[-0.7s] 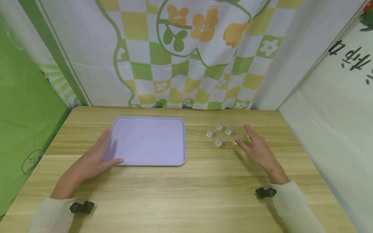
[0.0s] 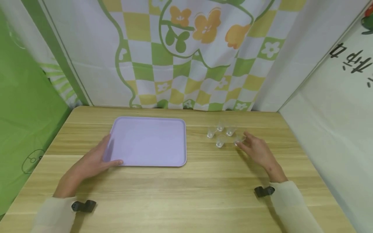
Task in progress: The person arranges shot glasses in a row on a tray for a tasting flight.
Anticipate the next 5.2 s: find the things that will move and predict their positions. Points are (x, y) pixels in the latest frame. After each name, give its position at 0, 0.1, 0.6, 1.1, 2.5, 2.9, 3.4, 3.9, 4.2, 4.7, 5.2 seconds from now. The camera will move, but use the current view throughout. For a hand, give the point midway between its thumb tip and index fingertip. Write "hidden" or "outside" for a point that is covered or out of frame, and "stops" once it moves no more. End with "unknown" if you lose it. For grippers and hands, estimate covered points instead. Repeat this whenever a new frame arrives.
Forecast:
clear shot glass: (238, 140) (238, 140) (239, 140) (239, 140) (223, 129) (208, 131) (188, 132) (168, 133) (159, 132) (145, 131) (131, 131)
right hand: (243, 137) (242, 137) (241, 137) (240, 137) (224, 128) (208, 131) (187, 133) (170, 135) (161, 134) (147, 133) (134, 133)

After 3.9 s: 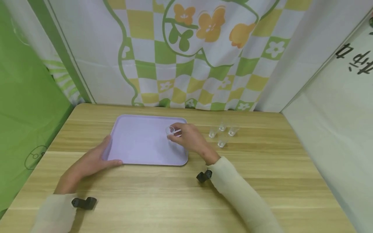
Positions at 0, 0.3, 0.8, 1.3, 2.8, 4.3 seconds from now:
clear shot glass: (170, 132) (161, 131) (147, 130) (133, 130) (130, 132) (131, 135)
right hand: (171, 134) (163, 132) (149, 131) (136, 132) (133, 133) (155, 128)

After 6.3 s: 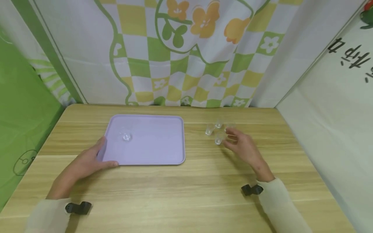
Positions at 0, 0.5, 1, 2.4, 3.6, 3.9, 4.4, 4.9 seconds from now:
clear shot glass: (219, 138) (220, 138) (219, 138) (216, 138) (189, 133) (182, 131) (171, 129) (157, 131)
right hand: (226, 136) (224, 138) (222, 137) (217, 137) (189, 133) (183, 132) (173, 130) (159, 132)

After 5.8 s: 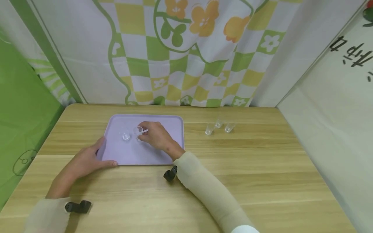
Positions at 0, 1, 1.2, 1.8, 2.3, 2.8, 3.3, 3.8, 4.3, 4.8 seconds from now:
right hand: (142, 133) (138, 133) (138, 133) (140, 134) (146, 132) (158, 132) (182, 127) (206, 121) (210, 121) (211, 123)

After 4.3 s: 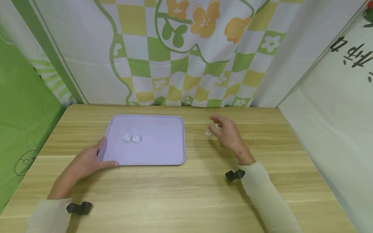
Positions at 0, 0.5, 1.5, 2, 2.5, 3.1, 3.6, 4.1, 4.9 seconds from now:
clear shot glass: (209, 131) (209, 131) (211, 130) (211, 130) (211, 130) (208, 129) (198, 127) (184, 127) (164, 131)
right hand: (211, 121) (212, 123) (213, 128) (213, 129) (212, 131) (208, 130) (199, 128) (185, 130) (167, 134)

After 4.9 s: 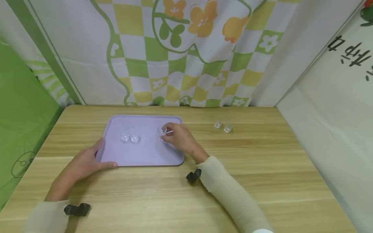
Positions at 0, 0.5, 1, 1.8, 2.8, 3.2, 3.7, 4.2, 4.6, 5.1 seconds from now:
clear shot glass: (163, 131) (152, 133) (146, 133) (145, 134) stops
right hand: (165, 135) (156, 136) (150, 135) (148, 136) (148, 136) (147, 135) (153, 135) (166, 133) (183, 130) (206, 127)

